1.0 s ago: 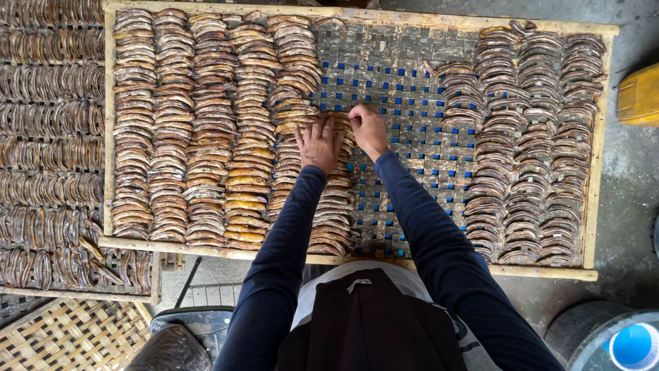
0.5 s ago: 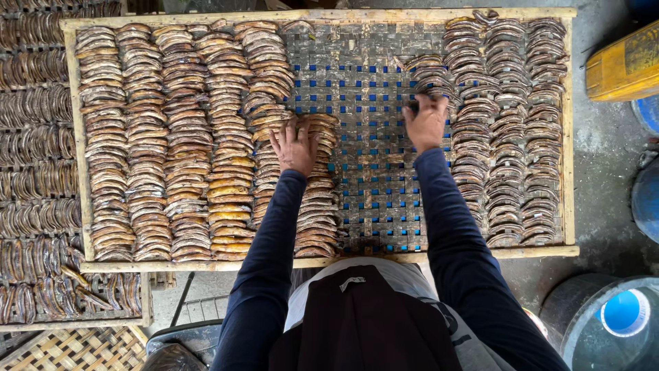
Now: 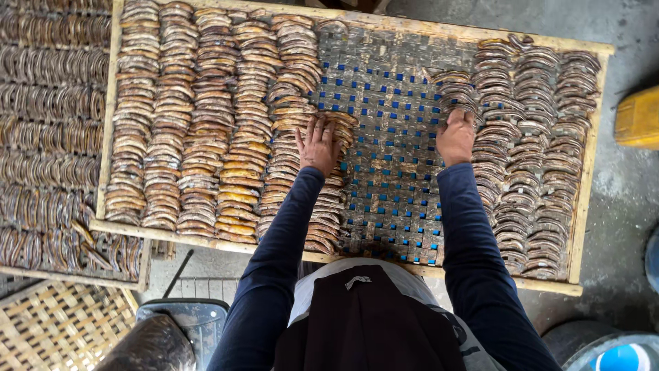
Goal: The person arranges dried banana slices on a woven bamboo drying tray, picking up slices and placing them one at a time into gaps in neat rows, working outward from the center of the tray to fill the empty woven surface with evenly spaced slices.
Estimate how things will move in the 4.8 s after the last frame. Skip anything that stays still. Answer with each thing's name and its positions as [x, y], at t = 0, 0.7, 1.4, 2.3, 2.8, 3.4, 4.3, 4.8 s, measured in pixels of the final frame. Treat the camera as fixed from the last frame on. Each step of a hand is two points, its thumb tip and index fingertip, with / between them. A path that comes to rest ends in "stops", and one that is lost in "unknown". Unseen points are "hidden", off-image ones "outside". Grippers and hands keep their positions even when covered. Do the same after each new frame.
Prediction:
curved dried banana slice: [459, 113] [346, 104] [335, 104] stops
curved dried banana slice: [458, 97] [458, 97] [458, 97] [455, 92] [456, 88] [323, 90] [338, 92] [338, 92]
left hand: [343, 136]/[333, 114] [337, 135]/[322, 112] [338, 124]/[326, 103] [339, 124]/[326, 100] [335, 126]/[323, 103] [321, 121]/[311, 103] [331, 118]/[320, 96] [332, 117]/[320, 96]
right hand: [441, 123]/[450, 115] [357, 101]/[358, 96] [348, 100]/[345, 95] [430, 104]/[448, 96] [452, 90]/[456, 90] [337, 87]/[335, 82] [410, 73]/[424, 57] [427, 86]/[444, 78]

